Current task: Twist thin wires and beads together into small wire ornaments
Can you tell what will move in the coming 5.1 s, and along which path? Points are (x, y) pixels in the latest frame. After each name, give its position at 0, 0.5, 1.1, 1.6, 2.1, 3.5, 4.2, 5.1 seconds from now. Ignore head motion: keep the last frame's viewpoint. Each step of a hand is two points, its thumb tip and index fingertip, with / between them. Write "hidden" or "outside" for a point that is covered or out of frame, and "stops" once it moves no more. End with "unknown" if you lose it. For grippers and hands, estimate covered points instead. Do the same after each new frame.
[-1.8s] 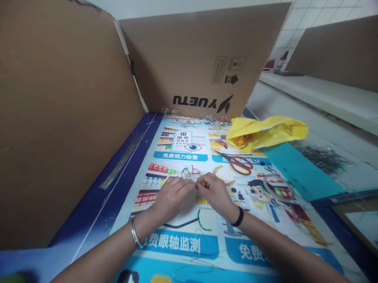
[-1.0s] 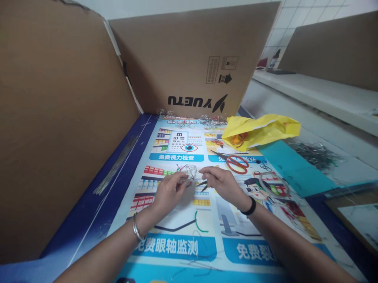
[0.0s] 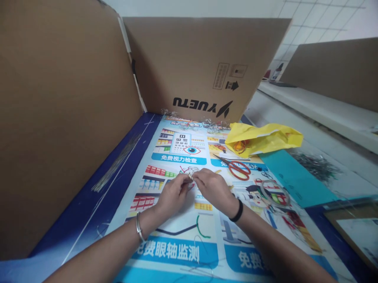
silver wire ornament with colored strands: (190, 175) (190, 175) (190, 180) (190, 178) (189, 179) (191, 179) (189, 186) (190, 194)

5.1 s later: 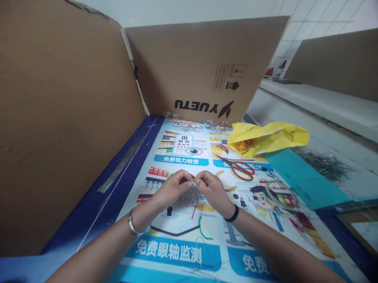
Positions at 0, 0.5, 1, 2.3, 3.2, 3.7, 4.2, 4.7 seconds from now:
left hand: (195, 183)/(192, 183) (191, 182)/(193, 184) (190, 181)/(189, 181) (189, 185)/(189, 187) (192, 185)/(188, 185) (187, 186)/(188, 185) (187, 182)/(188, 186) (186, 181)/(188, 185)

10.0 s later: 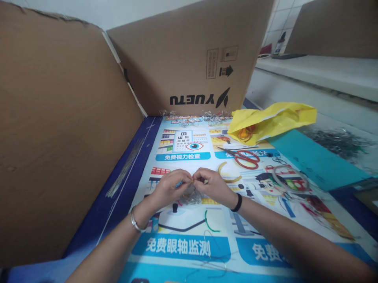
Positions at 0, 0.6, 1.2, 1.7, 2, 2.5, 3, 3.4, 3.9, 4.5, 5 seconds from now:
silver wire ornament with colored strands: (190, 193) (188, 189) (188, 182) (189, 178) (189, 178) (189, 178) (189, 178) (189, 178) (189, 178) (191, 177) (193, 182)
short green wire: (207, 223) (207, 223) (207, 223) (207, 223) (205, 227) (201, 212) (190, 210) (193, 211) (196, 194) (192, 188) hidden
left hand: (189, 182)/(191, 185) (183, 175)/(185, 179) (178, 170)/(179, 172) (177, 168)/(176, 165) (174, 166)/(173, 165) (199, 212)/(200, 215) (191, 203)/(189, 213) (195, 204)/(193, 214) (191, 192)/(193, 185) (187, 190)/(190, 189) (196, 198)/(200, 201)
right hand: (196, 182)/(194, 184) (201, 185)/(199, 186) (201, 175)/(200, 178) (209, 202)/(207, 208) (209, 218)/(209, 221) (207, 206)/(207, 211) (206, 201)/(203, 204) (198, 211)/(191, 206) (204, 196)/(198, 195) (208, 190)/(199, 189) (201, 190)/(201, 193)

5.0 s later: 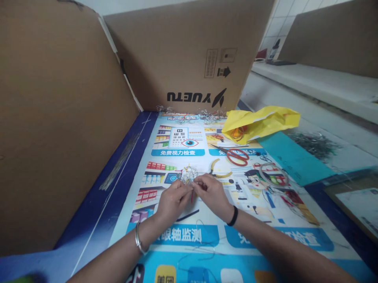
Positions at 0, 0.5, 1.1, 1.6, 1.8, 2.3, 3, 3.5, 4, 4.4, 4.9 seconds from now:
silver wire ornament with colored strands: (188, 176) (192, 178) (191, 178) (190, 177) (190, 177) (191, 179) (192, 179) (192, 179) (193, 180) stops
right hand: (195, 184)/(195, 186) (200, 181)/(201, 183) (200, 185)/(195, 180) (203, 180)/(201, 183) (199, 183)/(198, 182) (199, 181)/(201, 179) (203, 177)/(202, 181) (204, 181)/(199, 183) (201, 186)/(201, 183) (204, 185)/(203, 184) (204, 184)/(203, 184)

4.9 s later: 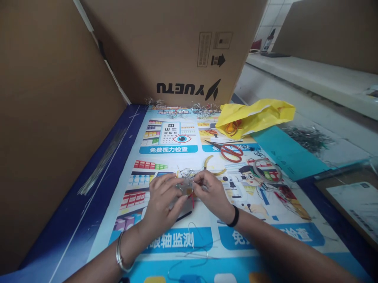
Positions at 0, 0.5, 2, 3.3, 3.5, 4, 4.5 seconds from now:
silver wire ornament with colored strands: (187, 181) (186, 181) (184, 181) (184, 181) (184, 182) (184, 187) (183, 188)
left hand: (182, 196)/(183, 197) (185, 194)/(183, 197) (182, 193)/(182, 198) (181, 191)/(180, 198) (180, 191)/(180, 198) (176, 186)/(173, 193) (176, 187)/(172, 195)

